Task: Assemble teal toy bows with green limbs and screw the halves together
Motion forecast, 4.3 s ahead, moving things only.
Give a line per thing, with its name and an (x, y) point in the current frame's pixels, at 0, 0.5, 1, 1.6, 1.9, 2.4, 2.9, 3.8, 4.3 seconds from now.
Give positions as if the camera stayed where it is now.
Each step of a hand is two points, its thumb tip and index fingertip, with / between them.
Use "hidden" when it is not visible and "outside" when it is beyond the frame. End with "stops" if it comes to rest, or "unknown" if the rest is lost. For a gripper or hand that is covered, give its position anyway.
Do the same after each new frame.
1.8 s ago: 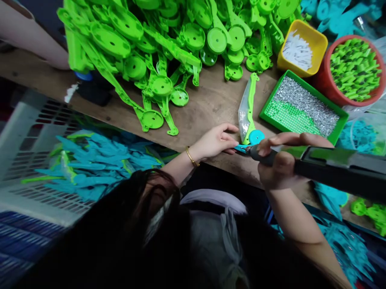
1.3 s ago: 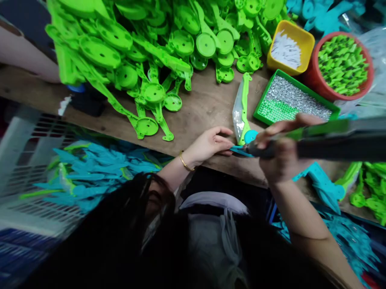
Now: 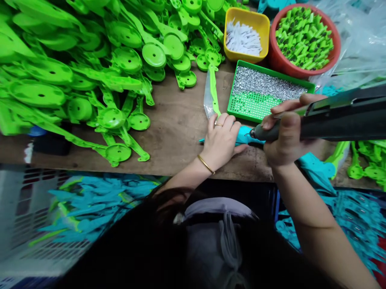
dark grey electric screwdriver: (329, 120) (327, 90) (329, 66) (340, 99) (332, 102) (322, 107) (325, 70) (327, 122) (334, 70)
left hand: (244, 145)/(241, 127) (252, 145)/(247, 126) (243, 148)/(232, 132) (244, 148)/(236, 129) (237, 148)/(228, 133) (236, 148)/(224, 136) (245, 144)/(236, 136) (244, 141)/(236, 136) (247, 143)/(243, 136)
right hand: (287, 118)/(298, 97) (330, 67)/(336, 51) (281, 75)/(285, 67) (315, 99)/(332, 72) unknown

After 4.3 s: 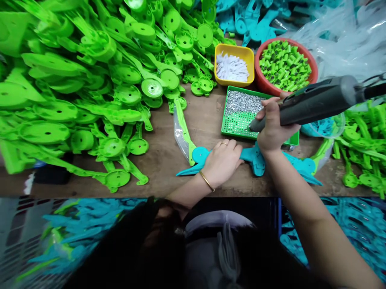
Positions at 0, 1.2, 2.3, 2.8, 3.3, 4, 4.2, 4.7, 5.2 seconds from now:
dark grey electric screwdriver: (308, 105) hidden (360, 174) (354, 184) (350, 176) (348, 114) (371, 142) (362, 156) (355, 119)
left hand: (243, 161)/(238, 154) (243, 161)/(237, 153) (261, 179)/(256, 146) (262, 175)/(255, 145) (261, 176)/(255, 146) (258, 177)/(254, 145) (256, 176)/(250, 145) stops

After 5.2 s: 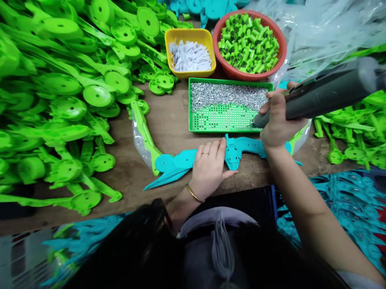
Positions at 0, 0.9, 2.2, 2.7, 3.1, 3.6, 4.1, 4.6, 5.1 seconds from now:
dark grey electric screwdriver: (320, 94) (335, 137) (322, 97) (382, 160) (359, 124) (341, 96) outside outside outside
left hand: (238, 170)/(225, 140) (237, 169)/(225, 139) (243, 154)/(232, 145) (243, 153)/(234, 142) (243, 154)/(234, 143) (243, 154)/(234, 142) (274, 176)/(275, 147) (276, 169)/(274, 145) (275, 166)/(274, 143)
right hand: (277, 97)/(289, 80) (288, 134)/(306, 116) (275, 101)/(282, 94) (328, 156)/(351, 138) unknown

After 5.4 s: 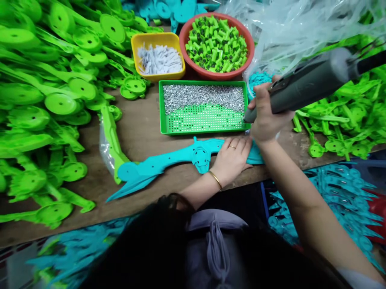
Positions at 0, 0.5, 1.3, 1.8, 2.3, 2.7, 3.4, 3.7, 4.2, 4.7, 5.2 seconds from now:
dark grey electric screwdriver: (302, 86) (320, 93) (346, 174) (318, 78) (297, 88) (326, 104) (340, 153) (336, 96) (300, 87) (286, 94) (281, 97)
right hand: (263, 87)/(267, 86) (292, 91)/(300, 81) (307, 165)/(324, 153) (276, 88)/(285, 83) (257, 94)/(266, 86) (313, 100)/(323, 86) (284, 150)/(298, 138) (296, 95)/(307, 87) (256, 92)/(269, 82) (250, 96)/(256, 93) (251, 100)/(257, 95)

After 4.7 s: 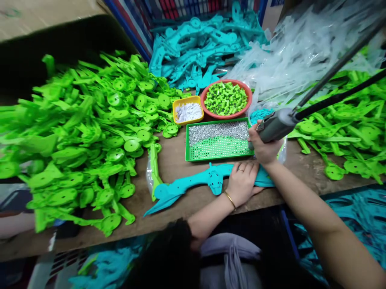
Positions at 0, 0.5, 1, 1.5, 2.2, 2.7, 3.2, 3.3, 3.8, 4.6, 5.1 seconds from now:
dark grey electric screwdriver: (276, 127) (273, 129) (362, 131) (343, 148) (288, 119) (277, 121) (285, 123) (325, 118) (355, 119) (347, 122) (335, 122)
teal toy bow with green limbs: (215, 179) (215, 179) (215, 179) (211, 183) stops
left hand: (266, 186)/(258, 163) (264, 188)/(258, 164) (264, 198)/(258, 170) (271, 194)/(272, 174) (271, 190)/(272, 175) (271, 191)/(273, 176) (271, 197)/(271, 176) (270, 199)/(271, 178) (272, 204)/(270, 182) stops
right hand: (248, 131)/(254, 127) (249, 133)/(255, 129) (315, 131)/(325, 119) (302, 148)/(314, 140) (257, 124)/(265, 116) (247, 128)/(256, 118) (257, 126)/(265, 119) (285, 122)/(296, 111) (317, 120)/(328, 114) (310, 122)/(320, 116) (301, 123)/(306, 122)

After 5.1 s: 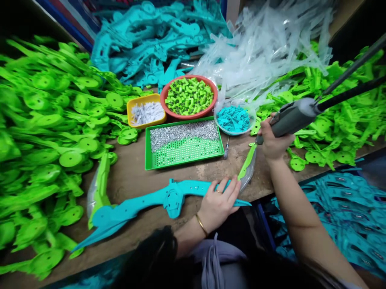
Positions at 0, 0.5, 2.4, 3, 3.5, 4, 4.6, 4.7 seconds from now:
dark grey electric screwdriver: (291, 119) (293, 137) (259, 103) stops
teal toy bow with green limbs: (173, 198) (173, 198) (219, 185) (236, 173) (235, 173) (197, 152) (107, 164) (89, 161)
left hand: (243, 206)/(240, 183) (230, 212)/(231, 197) unknown
right hand: (261, 122)/(267, 120) (256, 135)/(270, 122) (235, 234)/(234, 226) outside/(67, 268) outside/(104, 241) (266, 147)/(277, 130) (229, 188)/(225, 175) (228, 187)/(219, 186)

